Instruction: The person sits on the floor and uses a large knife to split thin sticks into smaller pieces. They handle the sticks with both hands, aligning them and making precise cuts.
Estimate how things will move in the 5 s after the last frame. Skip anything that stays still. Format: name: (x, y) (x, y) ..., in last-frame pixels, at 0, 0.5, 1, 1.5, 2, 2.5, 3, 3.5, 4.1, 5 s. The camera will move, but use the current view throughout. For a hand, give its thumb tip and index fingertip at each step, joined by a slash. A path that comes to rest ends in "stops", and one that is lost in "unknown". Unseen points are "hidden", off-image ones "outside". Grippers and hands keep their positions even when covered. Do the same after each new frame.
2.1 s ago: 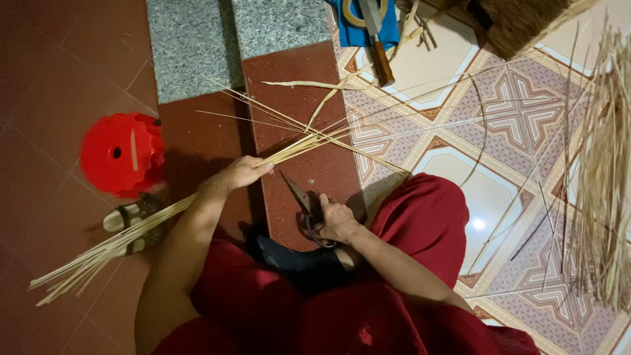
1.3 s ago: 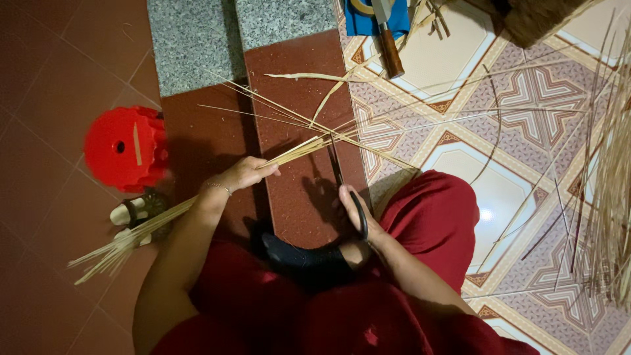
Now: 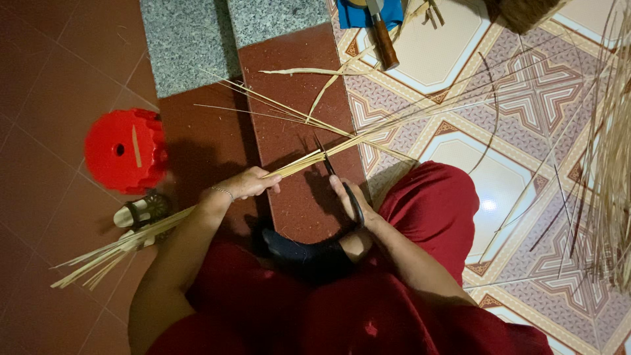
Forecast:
black-handled scissors: (335, 177) (338, 183) (336, 184) (332, 188) (332, 189) (331, 192) (331, 190) (331, 188) (318, 206) (309, 221)
bundle of thin bamboo sticks: (197, 209) (199, 217) (191, 215) (199, 220) (196, 222) (181, 224) (181, 223) (181, 224) (185, 214) (257, 186)
left hand: (279, 177)/(276, 193) (284, 182)/(281, 187) (286, 190)/(283, 197) (287, 190)/(285, 196) (287, 195)/(286, 201) (279, 194)/(277, 199) (277, 199)/(275, 204) (275, 200)/(274, 205) (255, 177)/(250, 179) (346, 175)/(333, 164)
right hand: (332, 176)/(331, 185) (332, 195)/(330, 193) (325, 189)/(326, 192) (330, 197)/(331, 191) (328, 190)/(328, 197) (325, 202)/(327, 196) (321, 190)/(324, 200) (330, 190)/(325, 205) (310, 224)/(321, 207) (356, 190)/(352, 189)

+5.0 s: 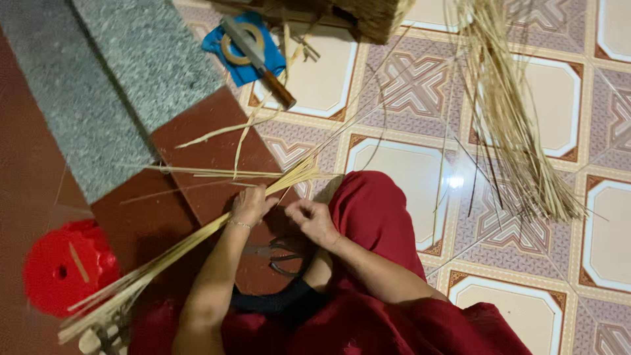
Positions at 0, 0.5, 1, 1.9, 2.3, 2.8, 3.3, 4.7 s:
bundle of thin bamboo sticks: (192, 242) (216, 230) (206, 243) outside outside outside outside outside
left hand: (279, 198)/(265, 193) (277, 193)/(276, 191) (266, 211)/(264, 212) outside outside outside outside outside
right hand: (288, 208)/(285, 208) (339, 142)/(342, 148) (336, 122)/(330, 122) (121, 247)/(123, 248) (75, 299)/(74, 300) (60, 330)/(60, 327) (65, 332)/(56, 324) (237, 168)/(229, 173)

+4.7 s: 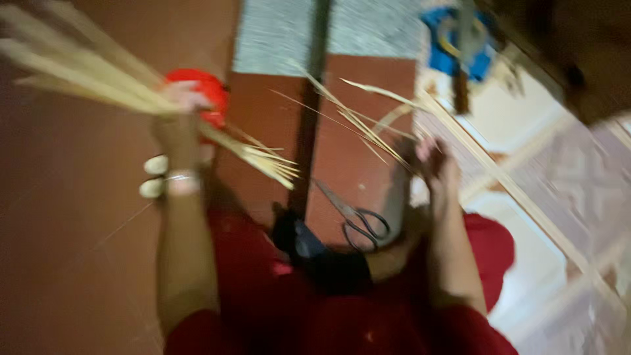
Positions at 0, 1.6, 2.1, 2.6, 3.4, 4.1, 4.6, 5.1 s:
bundle of thin bamboo sticks: (168, 106) (221, 214) (338, 229) outside outside outside stops
right hand: (441, 126)/(432, 125) (293, 214)/(284, 173) (391, 290)/(399, 275) outside outside (567, 293)/(581, 304) (583, 312)/(590, 319) (585, 284)/(587, 290)

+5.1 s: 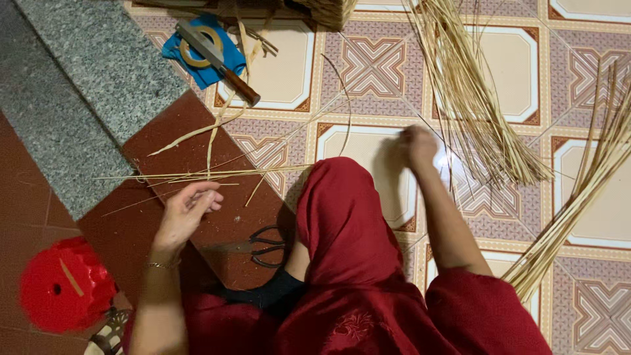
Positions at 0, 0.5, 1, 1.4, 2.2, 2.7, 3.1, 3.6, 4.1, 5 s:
tapered bamboo sliver: hidden hidden hidden (294, 113) (264, 126) (256, 137) (185, 165) (140, 172) (150, 150) (193, 152)
curved dark bamboo sliver: (349, 101) (333, 100) (403, 94) hidden hidden hidden hidden hidden hidden hidden
left hand: (211, 195)/(217, 187) (196, 195)/(201, 187) (200, 191)/(205, 182) (193, 183)/(197, 174) (202, 197)/(202, 185) (183, 176)/(187, 174) (77, 183)/(76, 180) (29, 206)/(27, 201) (49, 207)/(45, 206) (73, 196)/(76, 196)
right hand: (395, 125)/(401, 127) (342, 115)/(344, 119) (373, 115)/(383, 116) (281, 137)/(282, 129) (236, 177)/(220, 169) (232, 164)/(228, 155) (234, 156)/(237, 153) (234, 147)/(239, 146) (236, 157)/(237, 151) (245, 118)/(241, 118)

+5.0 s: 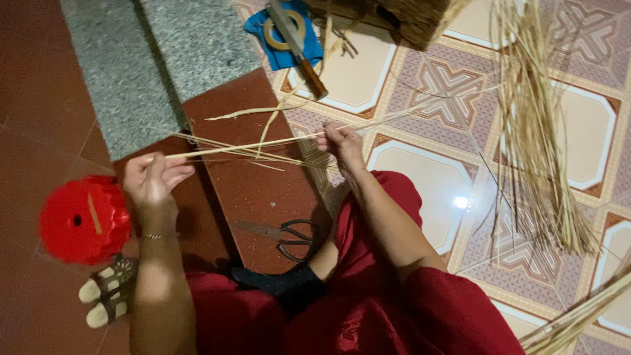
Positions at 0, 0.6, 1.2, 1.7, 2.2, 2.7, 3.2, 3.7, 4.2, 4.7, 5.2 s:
large wooden-handled knife: (297, 50) (297, 50) (297, 50) (297, 50) (297, 50) (297, 50) (297, 50) (299, 30) (327, 44) (360, 81) (423, 67)
long thin bamboo stick: hidden hidden hidden hidden hidden hidden hidden hidden hidden (218, 142) (239, 153)
tapered bamboo sliver: (276, 142) (297, 95) (272, 93) (274, 103) (276, 89) (277, 91) stops
bent flat pale strip: (268, 109) (268, 109) (268, 109) (263, 93) (254, 54) (261, 80) (256, 74) (256, 91) stops
left hand: (158, 154)/(159, 154) (182, 114)/(189, 116) (181, 91)/(187, 92) (191, 102)/(194, 101) (195, 92)/(199, 92) (211, 68)/(218, 71) (234, 108)/(235, 114) (212, 82)/(215, 84) (197, 97)/(186, 93) (235, 145)/(238, 136) (256, 154)/(259, 154)
right hand: (328, 121)/(322, 119) (335, 102)/(327, 101) (298, 84)/(298, 88) (257, 80)/(246, 70) (247, 47)/(248, 43) (242, 66)/(246, 70) (248, 36)/(252, 33) (279, 24)/(279, 2) (281, 20)/(279, 8) (317, 79)/(314, 83) (391, 59)/(380, 67)

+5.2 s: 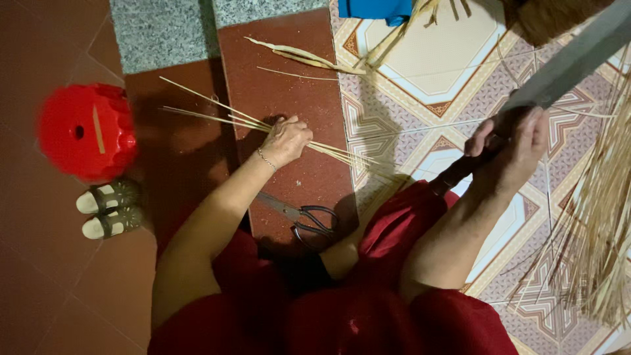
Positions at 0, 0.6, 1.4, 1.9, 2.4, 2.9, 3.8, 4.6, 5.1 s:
large wooden-handled knife: (532, 94) (471, 81) (368, 92) (404, 77) (387, 88) (347, 119) (334, 140) stops
long thin bamboo stick: (286, 136) (240, 77) (82, 127) (104, 92) outside (117, 189) (119, 198) (121, 205) (116, 213)
left hand: (304, 142)/(307, 144) (241, 83)/(245, 80) (39, 124)/(29, 125) outside outside (243, 153)/(245, 149) (289, 171)/(290, 167) (288, 175)/(287, 172) (289, 176)/(289, 175)
right hand: (538, 113)/(513, 113) (502, 108)/(432, 96) (394, 119)/(357, 125) (417, 88)/(381, 94) (402, 109)/(354, 97) (365, 168)/(331, 139) (357, 173)/(302, 155) (357, 172)/(304, 159) (352, 172)/(301, 162)

